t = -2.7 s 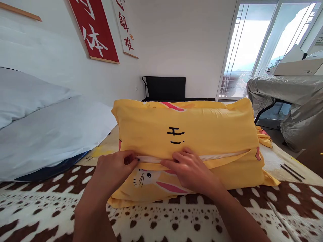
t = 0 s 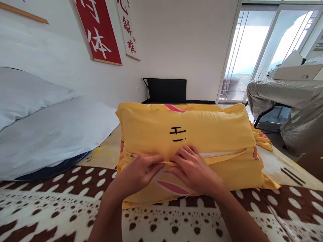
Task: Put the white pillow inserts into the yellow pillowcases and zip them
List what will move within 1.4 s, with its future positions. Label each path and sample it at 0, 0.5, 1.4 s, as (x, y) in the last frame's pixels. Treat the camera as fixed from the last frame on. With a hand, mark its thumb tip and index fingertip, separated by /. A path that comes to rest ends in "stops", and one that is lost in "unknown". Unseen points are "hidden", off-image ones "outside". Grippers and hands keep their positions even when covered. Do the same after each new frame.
pillow in yellow rabbit-print pillowcase: (188, 150) (187, 150) (178, 155)
left hand: (165, 164)/(161, 174) (171, 164)/(172, 166) (177, 189)/(167, 203)
right hand: (170, 169)/(173, 166) (185, 162)/(183, 169) (256, 171)/(254, 173)

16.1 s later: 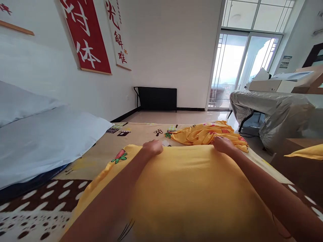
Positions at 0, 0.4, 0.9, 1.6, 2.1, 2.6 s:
pillow in yellow rabbit-print pillowcase: (188, 196) (178, 186) (180, 181) (184, 188) (183, 191) (187, 204)
right hand: (212, 143)/(213, 145) (184, 151)/(184, 154) (204, 146)/(201, 148) (209, 149)/(207, 147) (239, 184)/(236, 167) (230, 204)/(226, 176)

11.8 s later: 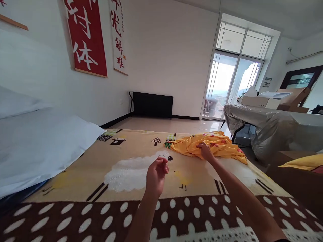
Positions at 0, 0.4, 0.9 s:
empty crumpled yellow pillowcase: (208, 146) (216, 150) (217, 149)
left hand: (164, 161)/(166, 163) (193, 180)/(197, 166) (194, 173)/(194, 177)
right hand: (199, 147)/(195, 148) (195, 178)/(188, 181) (202, 173)/(199, 172)

